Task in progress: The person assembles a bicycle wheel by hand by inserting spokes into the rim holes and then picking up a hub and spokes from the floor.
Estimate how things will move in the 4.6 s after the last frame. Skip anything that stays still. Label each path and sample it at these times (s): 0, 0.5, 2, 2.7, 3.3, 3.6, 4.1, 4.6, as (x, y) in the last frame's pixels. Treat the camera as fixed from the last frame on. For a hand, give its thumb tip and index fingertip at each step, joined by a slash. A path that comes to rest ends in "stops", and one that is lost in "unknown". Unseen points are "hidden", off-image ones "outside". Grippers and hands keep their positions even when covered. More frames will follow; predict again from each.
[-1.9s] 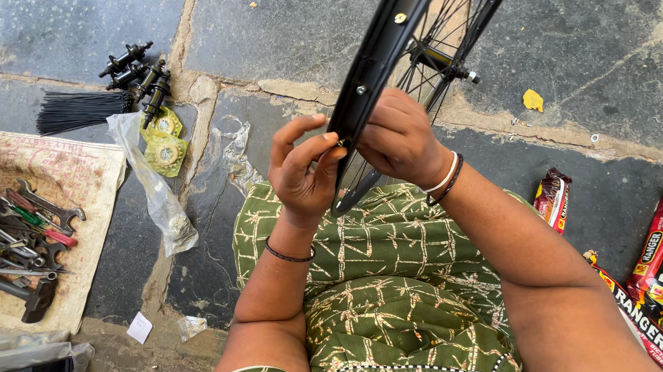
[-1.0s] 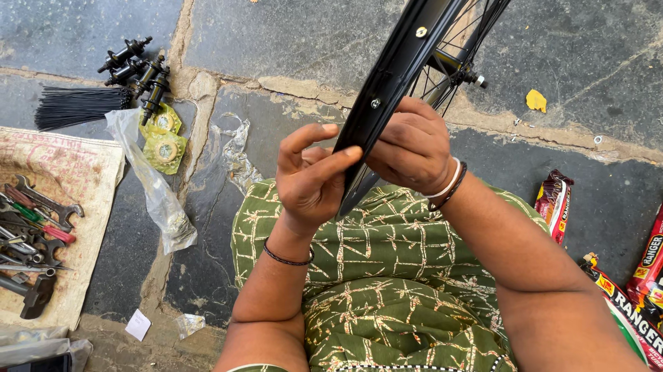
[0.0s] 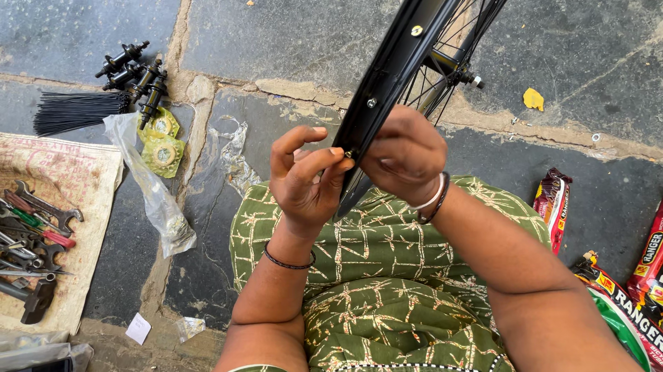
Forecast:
black spoked bicycle wheel: (427, 64) (428, 65) (437, 67) (452, 70) (451, 83) (447, 81) (443, 83) (440, 81)
left hand: (348, 159)/(335, 149) (340, 160)/(341, 143) (337, 159)/(311, 154) (348, 154)/(321, 125) (346, 118)/(312, 80) (372, 126)/(367, 109) (374, 120)/(366, 116) (367, 116)/(358, 109)
right hand: (349, 147)/(367, 148) (356, 151)/(348, 136) (365, 154)/(367, 122) (385, 94)/(412, 56) (382, 159)/(382, 135) (382, 130)/(393, 72) (386, 134)/(406, 109) (377, 150)/(418, 121)

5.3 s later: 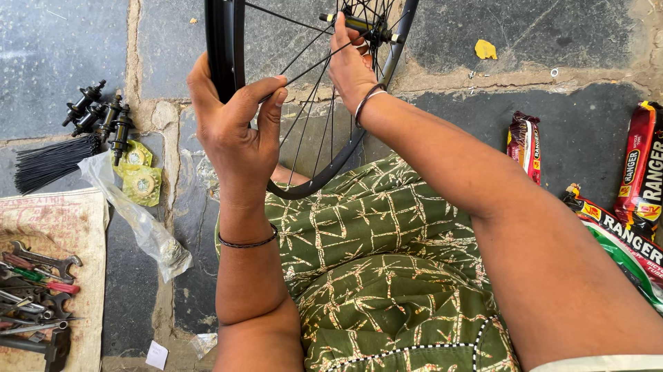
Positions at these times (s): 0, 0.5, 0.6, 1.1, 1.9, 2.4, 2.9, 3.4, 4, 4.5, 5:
black spoked bicycle wheel: (342, 36) (351, 38) (349, 37) (333, 46) (306, 60) (307, 56) (307, 58) (334, 54) (335, 39) (315, 46) (322, 30)
left hand: (288, 89)/(279, 86) (286, 88)/(274, 85) (283, 88)/(275, 87) (283, 95)/(278, 88) (263, 127)/(267, 89) (266, 133)/(266, 85) (271, 128)/(276, 87) (240, 181)/(245, 152) (239, 187)/(236, 156) (291, 157)/(304, 121) (319, 142)/(319, 104)
right hand: (370, 52)/(364, 48) (367, 86)/(363, 72) (352, 96)/(355, 86) (332, 104)/(319, 99) (298, 88)/(295, 78) (314, 148)/(299, 130) (315, 140)/(303, 130) (371, 154)/(360, 139) (475, 100)/(474, 98) (481, 68)/(480, 59) (280, 155)/(235, 144)

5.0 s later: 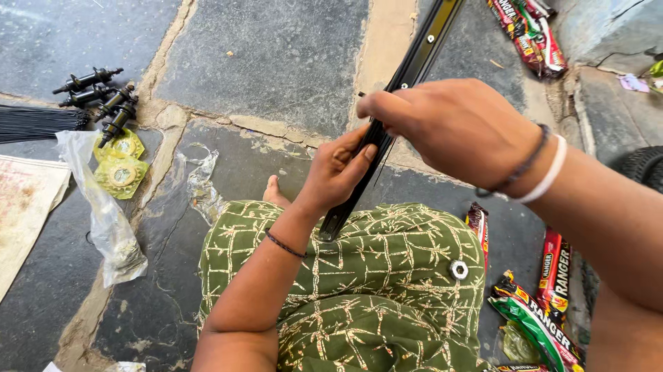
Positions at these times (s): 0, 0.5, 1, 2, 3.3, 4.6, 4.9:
black spoked bicycle wheel: (406, 77) (403, 80) (404, 91) (398, 105) (381, 101) (393, 100) (388, 98)
left hand: (371, 152)/(378, 126) (372, 154)/(380, 134) (366, 164)/(365, 159) (358, 166)/(354, 141) (342, 146)/(341, 136) (354, 153)/(350, 141) (342, 154)/(350, 142)
right hand: (393, 126)/(370, 108) (375, 136)/(355, 120) (351, 151)/(353, 132) (348, 162)/(354, 140) (349, 146)/(360, 131) (349, 143)/(361, 144) (354, 151)/(354, 131)

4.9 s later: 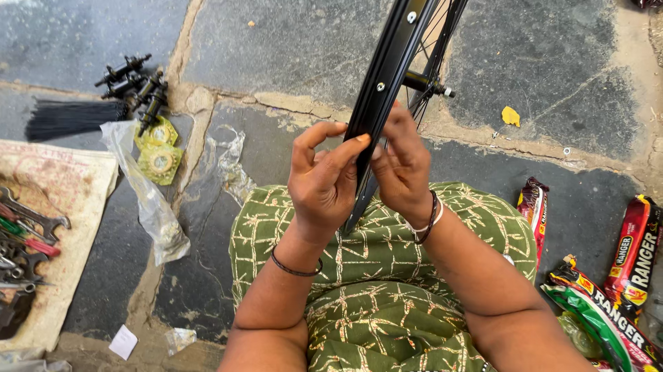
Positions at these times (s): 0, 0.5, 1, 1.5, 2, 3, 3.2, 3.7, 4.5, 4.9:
black spoked bicycle wheel: (404, 81) (409, 81) (407, 74) (394, 82) (395, 86) (406, 81) (410, 78) (415, 68) (406, 83) (405, 90)
small silver spoke nipple: hidden hidden hidden hidden hidden hidden hidden (477, 159) (397, 164) hidden
left hand: (352, 150)/(359, 137) (347, 188)/(315, 142) (351, 191)/(355, 161) (359, 179)/(363, 158) (359, 174)/(368, 153) (322, 182)/(332, 164) (314, 180)/(320, 163) (336, 211)/(333, 170) (393, 152)/(404, 133) (397, 152)/(401, 128)
right hand: (364, 147)/(363, 124) (371, 128)/(388, 128) (392, 106)/(381, 99) (381, 91)/(402, 97) (388, 89)/(393, 73) (486, 147)/(487, 140) (507, 160)/(507, 159) (478, 160)/(479, 159) (424, 172)/(402, 166) (398, 152)/(363, 128)

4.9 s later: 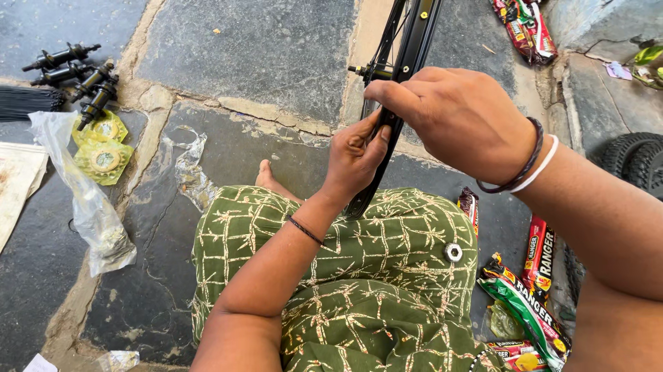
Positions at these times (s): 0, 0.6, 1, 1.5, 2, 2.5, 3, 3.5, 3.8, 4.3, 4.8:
black spoked bicycle wheel: (396, 72) (404, 75) (406, 80) (406, 87) (421, 94) (404, 77) (411, 71) (396, 52) (388, 48) (405, 55) (395, 52)
left hand: (386, 129)/(389, 109) (392, 143)/(386, 139) (386, 153)/(381, 143) (379, 165)/(377, 151) (381, 172)/(375, 159) (361, 143)/(355, 132) (361, 129)/(365, 121) (356, 123)/(354, 109) (343, 117)/(345, 108) (348, 118)/(348, 103) (345, 119)/(348, 110)
right hand: (406, 114)/(376, 89) (382, 137)/(369, 117) (375, 153)/(359, 118) (374, 169)/(373, 149) (424, 118)/(424, 107) (388, 109)/(388, 89) (370, 122)/(354, 106) (351, 113)/(350, 102) (344, 111)/(352, 105) (353, 111)/(355, 111) (354, 121)/(351, 101)

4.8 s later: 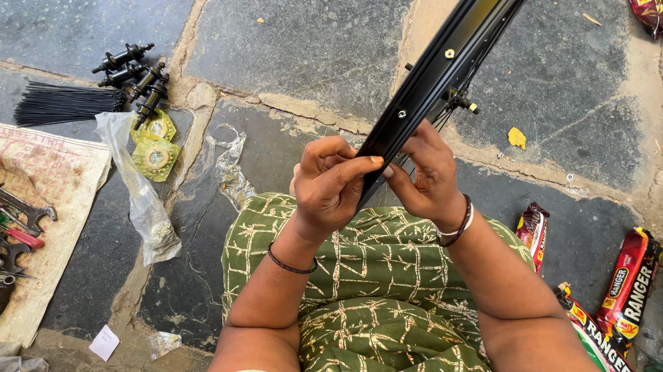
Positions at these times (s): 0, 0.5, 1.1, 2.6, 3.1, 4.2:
black spoked bicycle wheel: (437, 88) (435, 89) (437, 93) (446, 92) (449, 91) (421, 91)
left hand: (369, 164)/(373, 157) (368, 158)/(371, 150) (371, 155)/(379, 143) (370, 171)/(366, 160) (362, 166)/(375, 157) (344, 155)/(310, 108)
right hand: (382, 166)/(379, 143) (398, 133)/(373, 118) (405, 129)/(378, 113) (370, 159)/(385, 161) (373, 159)/(374, 150) (397, 163)/(408, 145)

